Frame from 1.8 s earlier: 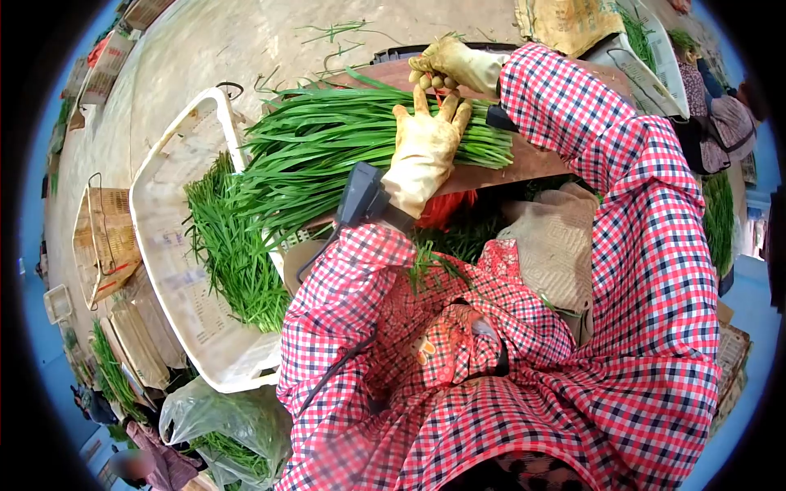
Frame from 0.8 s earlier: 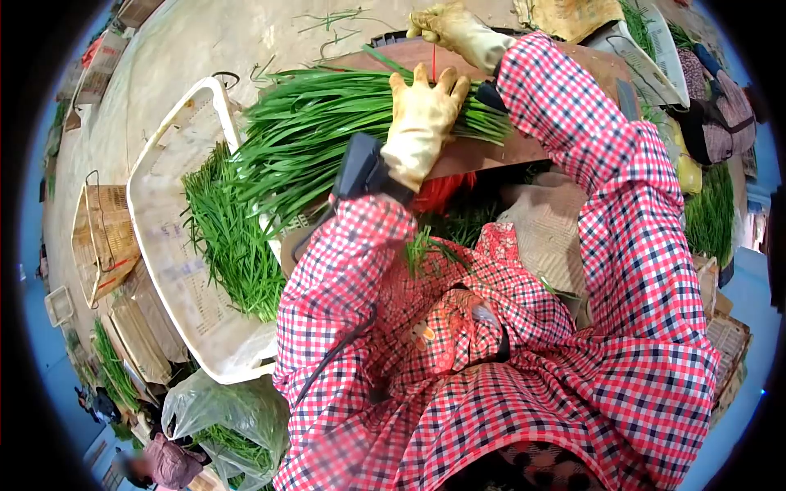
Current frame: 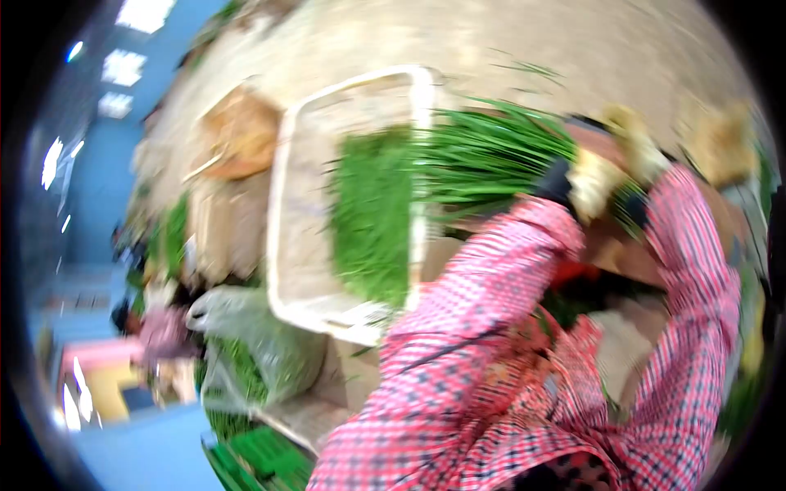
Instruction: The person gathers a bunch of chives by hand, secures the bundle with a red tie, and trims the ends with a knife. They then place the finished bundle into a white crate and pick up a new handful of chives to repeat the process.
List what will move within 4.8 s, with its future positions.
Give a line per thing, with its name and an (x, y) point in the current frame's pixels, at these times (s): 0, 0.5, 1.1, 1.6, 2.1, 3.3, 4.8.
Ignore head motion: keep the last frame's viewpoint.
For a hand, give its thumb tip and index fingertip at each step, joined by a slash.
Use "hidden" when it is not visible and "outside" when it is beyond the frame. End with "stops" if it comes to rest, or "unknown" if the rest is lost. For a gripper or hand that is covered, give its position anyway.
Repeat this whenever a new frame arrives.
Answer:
large bundle of chives: (522, 157) (517, 154) (523, 154) (540, 161) (603, 183) (587, 173) (574, 180)
cleaver with wooden handle: (731, 266) (731, 266) (731, 266) (731, 266) (731, 266) (729, 275) (660, 216)
red plastic tie: hidden hidden hidden (579, 141) (590, 136) (570, 163) (566, 163)
left hand: (613, 207)/(617, 183) (617, 170)/(621, 157) (618, 185)/(620, 164) (590, 203)/(612, 157) (600, 207)/(627, 151) (615, 217)/(627, 185) (614, 221)/(624, 195)
right hand: (607, 119)/(601, 121) (616, 111)/(608, 115) (593, 135)/(592, 137) (689, 122)/(678, 113) (700, 260)/(703, 257) (707, 292)/(715, 286) (627, 266)/(630, 263)

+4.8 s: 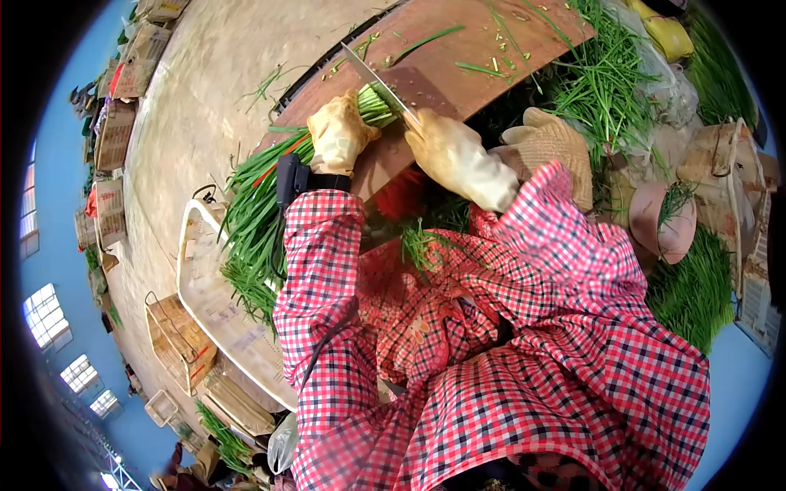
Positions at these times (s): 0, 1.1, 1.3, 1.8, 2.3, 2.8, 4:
large bundle of chives: (301, 157) (303, 151) (294, 155) (310, 148) (284, 184) (281, 180) (314, 129)
cleaver with wooden handle: (378, 83) (368, 83) (383, 71) (601, 12) (446, 34) (509, 6) (474, 40)
red plastic tie: (280, 160) (276, 164) (285, 163) (280, 173) (277, 181) (258, 192) hidden
left hand: (373, 128)/(356, 100) (374, 128)/(356, 104) (369, 141)/(339, 95) (342, 180)/(302, 122) (334, 168)/(300, 130) (324, 153)/(284, 133) (265, 278)/(182, 180)
right hand: (420, 147)/(424, 139) (411, 146)/(419, 140) (433, 114)/(429, 104) (603, 49)/(605, 42) (494, 48)/(493, 49) (523, 35)/(532, 23) (392, 212)/(393, 143)

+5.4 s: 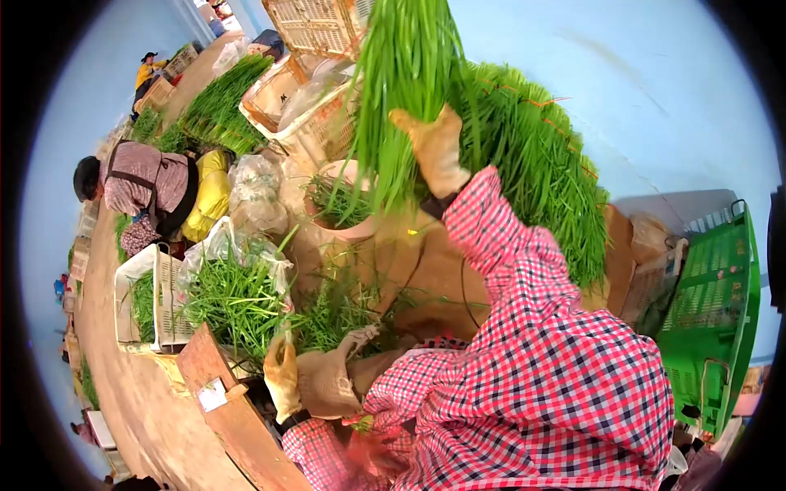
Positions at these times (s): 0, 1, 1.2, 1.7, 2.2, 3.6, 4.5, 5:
large bundle of chives: (408, 74) (397, 106) (397, 106) hidden hidden hidden hidden hidden
red plastic tie: hidden hidden hidden hidden hidden (318, 473) (257, 467) (279, 457)
left hand: (289, 346)/(283, 337) (247, 402)/(244, 390) (246, 422)/(243, 410) outside/(282, 486) outside outside/(311, 485) (267, 483)/(264, 471) outside/(271, 481)
right hand: (403, 104)/(418, 92) (365, 253)/(366, 254) (346, 279)/(340, 276) (273, 392)/(274, 383) (296, 430)/(296, 423) (330, 469)/(334, 466) (297, 476)/(291, 483) (303, 444)/(304, 447)

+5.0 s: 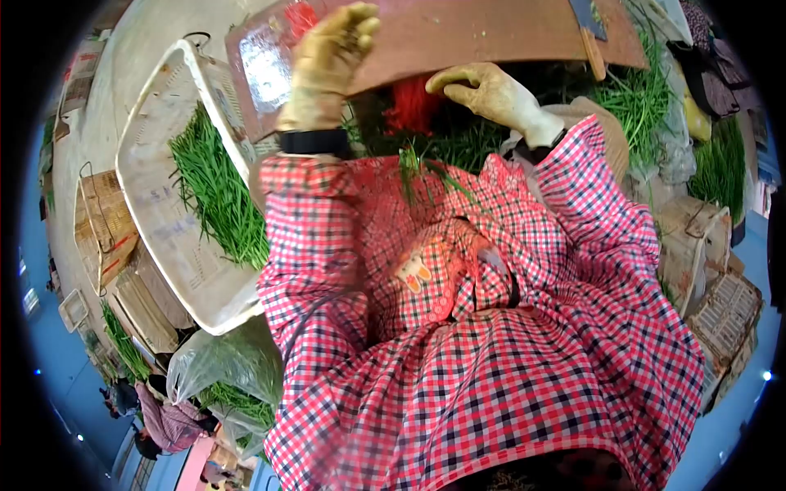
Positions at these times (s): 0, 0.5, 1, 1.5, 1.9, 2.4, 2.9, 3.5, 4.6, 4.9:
red plastic tie: (455, 45) (456, 93) (456, 122) (454, 132) (407, 126) (465, 115) (469, 141) (461, 117) (451, 108) (450, 101)
left hand: (334, 11)/(360, 13) (269, 46)/(295, 35) (294, 53)/(339, 61) (377, 82)/(426, 78) (418, 100)/(444, 104) (434, 152)/(474, 162) (426, 111)/(443, 114) (417, 88)/(429, 92) (431, 88)/(432, 95) (431, 79)/(433, 84)
right hand: (450, 93)/(437, 89) (450, 146)/(428, 137) (464, 123)/(451, 120) (480, 145)/(466, 130) (510, 101)/(501, 81) (452, 79)/(425, 63) (443, 85)/(426, 67) (432, 80)/(420, 50) (430, 79)/(425, 64) (431, 68)/(426, 58)

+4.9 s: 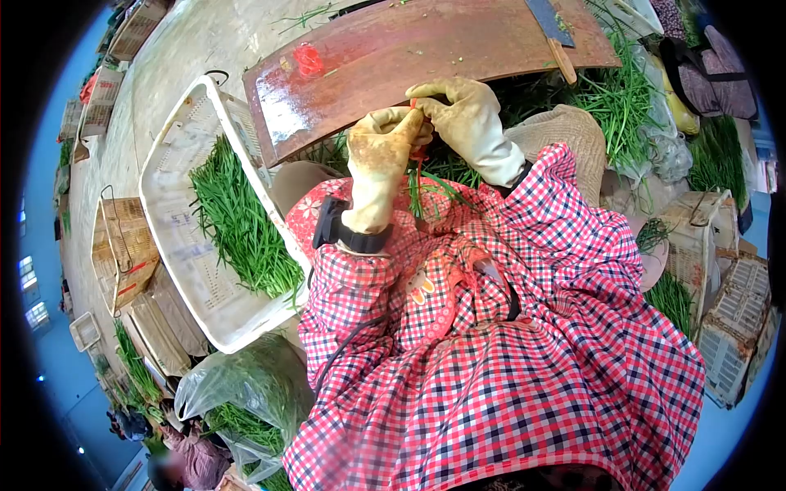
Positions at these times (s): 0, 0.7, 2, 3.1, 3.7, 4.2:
red plastic tie: (415, 123) (411, 74) hidden (272, 82) stops
left hand: (417, 111)/(421, 115) (419, 80)/(421, 87) unknown
right hand: (417, 101)/(412, 93) (414, 67)/(409, 65) unknown

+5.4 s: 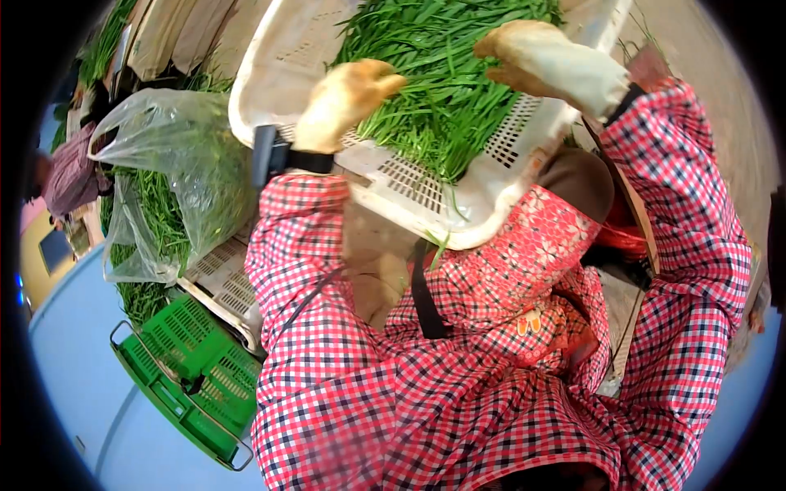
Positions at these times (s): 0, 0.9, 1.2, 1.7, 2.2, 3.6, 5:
small handful of chives: hidden (377, 92) (388, 95) (392, 105) (407, 118) (395, 44) outside
left hand: (400, 84)/(384, 78) (291, 59)/(287, 56) (295, 59)/(290, 56) (291, 58)/(287, 57) (292, 60)/(288, 58) (379, 65)/(359, 41) (447, 110)/(408, 76)
right hand: (494, 69)/(487, 51) (371, 79)/(362, 79) (384, 91)/(380, 87) (383, 115)/(378, 94) (408, 124)/(397, 119) (391, 66)/(377, 40) outside

